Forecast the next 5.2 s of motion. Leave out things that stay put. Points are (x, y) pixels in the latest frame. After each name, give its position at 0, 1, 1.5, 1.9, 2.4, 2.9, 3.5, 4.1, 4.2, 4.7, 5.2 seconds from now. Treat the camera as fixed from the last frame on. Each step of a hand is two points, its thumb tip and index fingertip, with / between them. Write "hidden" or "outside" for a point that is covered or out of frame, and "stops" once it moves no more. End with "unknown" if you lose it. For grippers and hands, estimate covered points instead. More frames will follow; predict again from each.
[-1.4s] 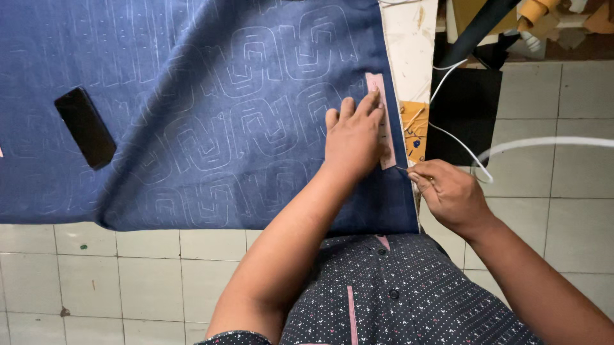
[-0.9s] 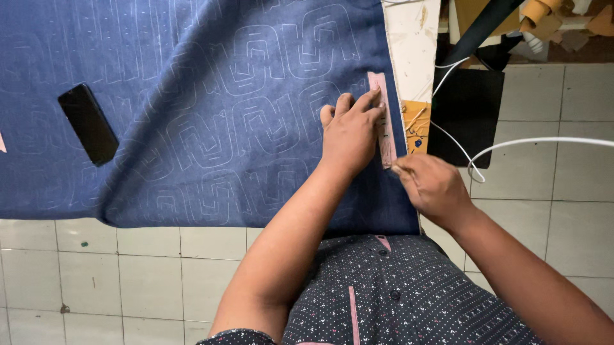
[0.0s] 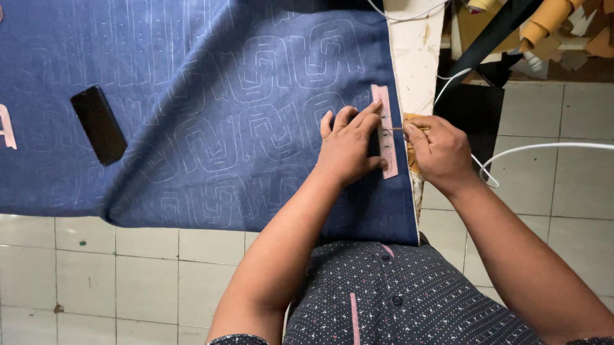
pink strip template: (386, 131) (385, 132) (385, 132) (386, 133) (405, 122) (462, 212) (428, 227) (431, 202) (425, 186) (418, 165) (419, 174)
blue fabric sheet with traced patterns: (211, 117) (211, 117) (211, 117) (211, 117) (214, 121) (238, 135) (220, 149) (210, 164) (209, 158) stops
thin marking pen: (403, 128) (389, 123) (396, 148) hidden hidden hidden hidden hidden hidden hidden hidden
left hand: (381, 168)/(378, 123) (380, 166)/(377, 132) (381, 166)/(377, 132) (383, 164)/(378, 128) (370, 152)/(375, 114) (371, 136)/(369, 99) (386, 243)/(388, 212) (395, 285)/(397, 276) (394, 283)/(394, 271) (398, 216)/(403, 199) (407, 208)/(418, 175)
right hand: (408, 126)/(410, 124) (393, 123)/(394, 119) (400, 151)/(402, 148) (415, 136)/(409, 124) (397, 151)/(424, 127) (458, 240)/(460, 237) (432, 254)/(434, 228) (437, 226)/(444, 214) (431, 206)/(437, 196) (429, 155)/(429, 137) (433, 191)/(437, 168)

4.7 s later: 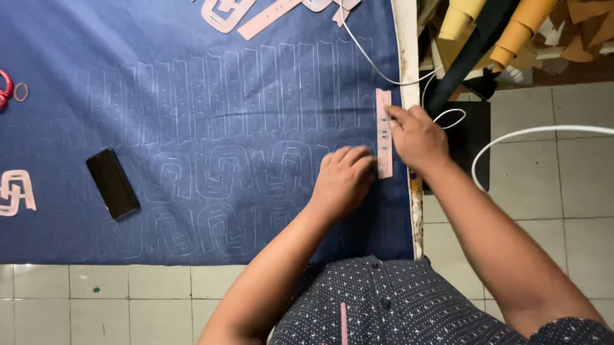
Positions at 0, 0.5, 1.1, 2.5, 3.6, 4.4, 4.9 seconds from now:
pink strip template: (385, 134) (384, 139) (382, 138) (383, 135) (385, 138) (387, 139) (383, 91)
left hand: (371, 177)/(372, 161) (378, 169)/(382, 139) (370, 157)/(377, 132) (369, 155)/(378, 127) (366, 158)/(373, 126) (382, 169)/(382, 131) (381, 121)/(379, 81)
right hand: (392, 124)/(390, 110) (397, 152)/(398, 132) (393, 167)/(392, 139) (399, 163)/(393, 135) (395, 170)/(394, 137) (404, 108)/(405, 93) (392, 139)/(393, 115)

